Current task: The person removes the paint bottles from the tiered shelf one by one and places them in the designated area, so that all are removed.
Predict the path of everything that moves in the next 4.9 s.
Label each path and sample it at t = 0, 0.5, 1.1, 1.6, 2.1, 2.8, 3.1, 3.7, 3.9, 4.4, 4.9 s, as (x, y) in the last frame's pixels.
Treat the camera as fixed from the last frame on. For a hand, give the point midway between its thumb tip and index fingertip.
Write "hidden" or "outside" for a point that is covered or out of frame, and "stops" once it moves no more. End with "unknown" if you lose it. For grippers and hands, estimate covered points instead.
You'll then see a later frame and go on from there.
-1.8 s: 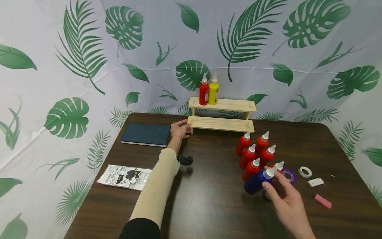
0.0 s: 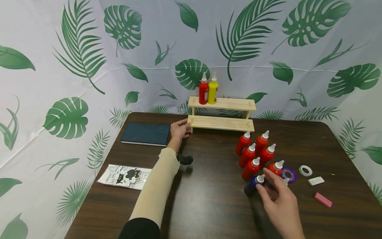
yellow paint bottle: (213, 91) (213, 91) (213, 91) (213, 91) (217, 93) (224, 128) (225, 134) (228, 138) (227, 140) (226, 145) (227, 145)
right hand: (262, 177) (259, 137) (221, 93) (216, 84) (218, 85) (225, 123) (226, 128) (229, 134) (228, 138) stops

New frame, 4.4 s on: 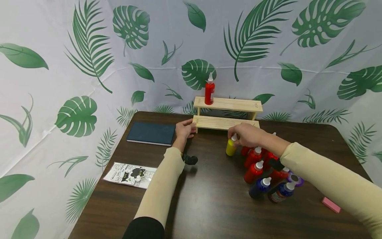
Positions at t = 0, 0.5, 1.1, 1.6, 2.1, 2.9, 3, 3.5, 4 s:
red paint bottle: (209, 91) (209, 91) (209, 91) (209, 91) (209, 92) (216, 132) (220, 142) (232, 160) (232, 161)
right hand: (233, 142) (233, 141) (225, 110) (214, 85) (211, 86) (221, 126) (223, 136) (235, 155) (237, 155)

